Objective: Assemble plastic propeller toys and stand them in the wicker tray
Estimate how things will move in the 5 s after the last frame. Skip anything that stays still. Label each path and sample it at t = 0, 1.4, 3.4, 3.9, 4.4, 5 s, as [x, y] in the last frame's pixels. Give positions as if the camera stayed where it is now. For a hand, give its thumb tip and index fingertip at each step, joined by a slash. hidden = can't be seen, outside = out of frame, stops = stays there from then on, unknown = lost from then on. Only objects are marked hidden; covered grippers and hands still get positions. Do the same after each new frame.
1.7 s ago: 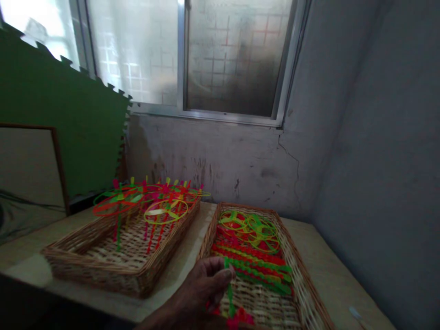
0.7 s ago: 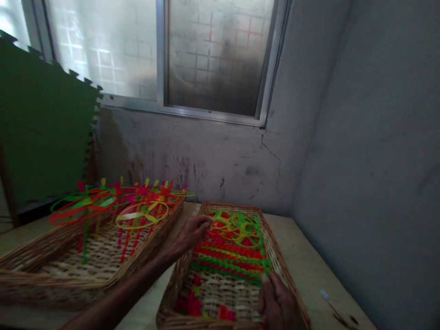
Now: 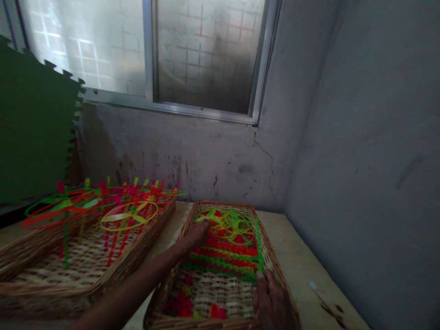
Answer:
green twisted plastic stick: [259, 247] [254, 247] hidden hidden [229, 250] [225, 248]
yellow propeller ring: [214, 220] [222, 260] [203, 250] [205, 247] [212, 230] [212, 231]
left hand: [207, 235]/[214, 229] [203, 252]/[204, 256] [185, 257]/[189, 260] [185, 266]/[189, 272] [181, 225]/[197, 221] [210, 213]/[211, 212]
right hand: [260, 289]/[254, 277] [248, 267]/[248, 271] unknown

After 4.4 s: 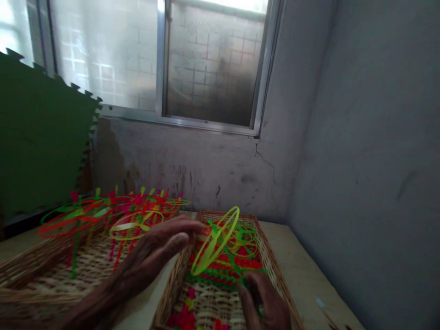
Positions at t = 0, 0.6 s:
left hand: [191, 235]/[204, 231] [216, 223]/[216, 223]
right hand: [245, 286]/[241, 282] [235, 281]/[236, 269]

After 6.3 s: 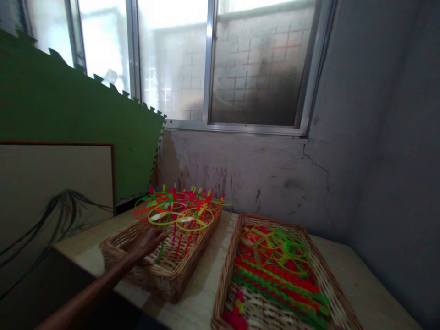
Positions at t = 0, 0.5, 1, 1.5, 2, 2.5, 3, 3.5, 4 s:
green twisted plastic stick: hidden hidden hidden hidden hidden [279, 291] [285, 293] [277, 310] [280, 324]
left hand: [168, 235]/[163, 240] [227, 269]/[229, 273] [276, 245]/[284, 247] [276, 248]/[280, 249] [276, 241]/[283, 244] [268, 261]/[268, 266] [259, 273]/[260, 277] [260, 246]/[259, 253] [262, 290]/[265, 298]

